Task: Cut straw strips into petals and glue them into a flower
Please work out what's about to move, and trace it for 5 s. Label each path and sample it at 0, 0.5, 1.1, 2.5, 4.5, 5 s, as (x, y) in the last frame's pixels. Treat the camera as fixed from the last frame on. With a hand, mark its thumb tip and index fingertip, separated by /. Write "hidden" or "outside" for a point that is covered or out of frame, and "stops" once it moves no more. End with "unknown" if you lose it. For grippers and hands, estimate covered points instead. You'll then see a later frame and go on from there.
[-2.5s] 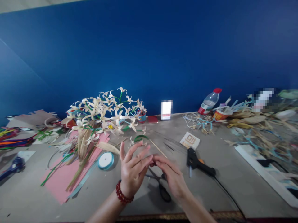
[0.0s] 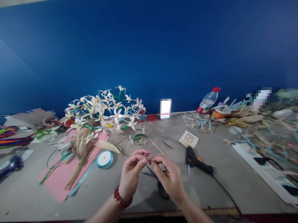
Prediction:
left hand: (146, 159)/(147, 161) (150, 164)/(154, 161) (145, 169)/(147, 172) (156, 165)/(154, 172) unknown
right hand: (154, 164)/(152, 167) (154, 164)/(152, 169) (154, 170)/(155, 171) (160, 164)/(159, 176) (153, 169)/(145, 158) (160, 156)/(144, 157)

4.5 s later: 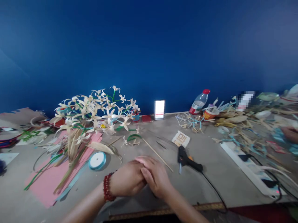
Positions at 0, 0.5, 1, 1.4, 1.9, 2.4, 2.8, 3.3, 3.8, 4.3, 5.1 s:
black-handled scissors: (151, 183) (151, 183) (151, 183) (151, 183) (143, 174) (148, 170) (152, 177) stops
thin pale straw strip: (118, 156) (118, 156) (118, 156) (118, 156) (118, 156) (118, 156) (118, 156) (118, 156) (118, 156) (119, 156) (112, 169)
right hand: (145, 168)/(138, 158) (152, 155)/(136, 156) (135, 168)/(132, 170) (147, 167)/(145, 157) (150, 174)/(146, 169) (154, 170)/(151, 170) (166, 157)/(164, 157) (162, 156)/(160, 155) (163, 158)/(162, 157) (163, 160)/(163, 160) (138, 134)/(137, 132)

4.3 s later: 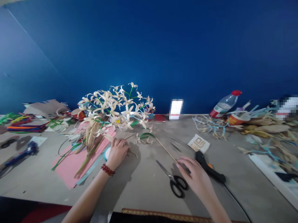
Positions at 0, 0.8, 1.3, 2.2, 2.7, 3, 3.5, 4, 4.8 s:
thin pale straw strip: (132, 152) (126, 164) (133, 163) (156, 170) (155, 168) (154, 166) (155, 165) stops
left hand: (127, 148)/(131, 148) (116, 161)/(123, 157) (123, 160)/(129, 157) (158, 170)/(157, 177) (154, 170)/(155, 171) (152, 168)/(153, 172) (152, 168)/(153, 171) (153, 168)/(154, 172) (156, 167)/(156, 171)
right hand: (180, 164)/(178, 163) (152, 133)/(151, 131) (154, 139)/(151, 139) (158, 167)/(158, 170) (158, 167)/(157, 170) (157, 168)/(155, 169) (157, 167)/(157, 169) (158, 168)/(158, 169) (159, 167)/(159, 168)

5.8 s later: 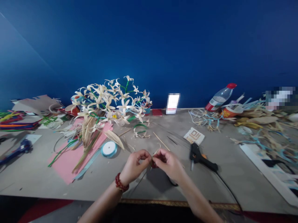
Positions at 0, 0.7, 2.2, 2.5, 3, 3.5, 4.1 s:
thin pale straw strip: (153, 157) (153, 157) (226, 158) (196, 165) (169, 160) (163, 161) (155, 160)
left hand: (150, 159)/(151, 163) (150, 161)/(151, 165) (106, 140)/(107, 141) (113, 134)/(115, 132) (104, 140)/(108, 130) (108, 148)/(109, 136) (131, 157)/(134, 151)
right hand: (154, 158)/(154, 160) (155, 161)/(155, 160) (216, 160)/(219, 164) (192, 162)/(194, 169) (166, 161)/(167, 165) (163, 158)/(163, 163) (160, 157)/(161, 162)

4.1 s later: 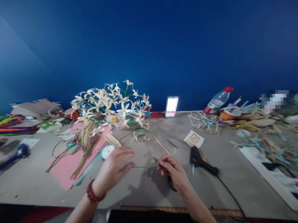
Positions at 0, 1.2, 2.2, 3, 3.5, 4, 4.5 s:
thin pale straw strip: (155, 165) (151, 163) (149, 166) (150, 164) (149, 165) (150, 163) (152, 163)
left hand: (131, 161)/(134, 155) (147, 166)/(152, 166) (149, 166)/(148, 166) (147, 161)/(145, 161) (151, 163)/(148, 165) (149, 163)/(149, 169) (149, 166)/(151, 169)
right hand: (160, 161)/(161, 166) (154, 166)/(151, 167) (152, 169)/(150, 163) (156, 167)/(153, 169) (157, 166)/(152, 164) (155, 166)/(151, 166) (156, 165)/(154, 168)

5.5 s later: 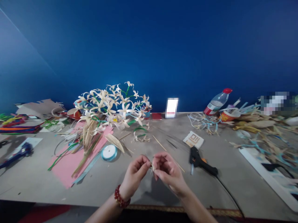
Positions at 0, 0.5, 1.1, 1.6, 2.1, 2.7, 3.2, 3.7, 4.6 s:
thin pale straw strip: (152, 165) (153, 163) (153, 163) (155, 162) stops
left hand: (150, 161)/(148, 166) (147, 160)/(147, 166) (146, 158)/(145, 161) (146, 162)/(146, 163) (152, 167)/(155, 164) (149, 165)/(151, 168) (151, 166)/(154, 167) (149, 167)/(152, 171) (145, 168)/(148, 169)
right hand: (155, 170)/(156, 160) (155, 163)/(153, 156) (162, 156)/(160, 156) (168, 151)/(167, 150) (164, 153)/(163, 151) (168, 153)/(168, 152) stops

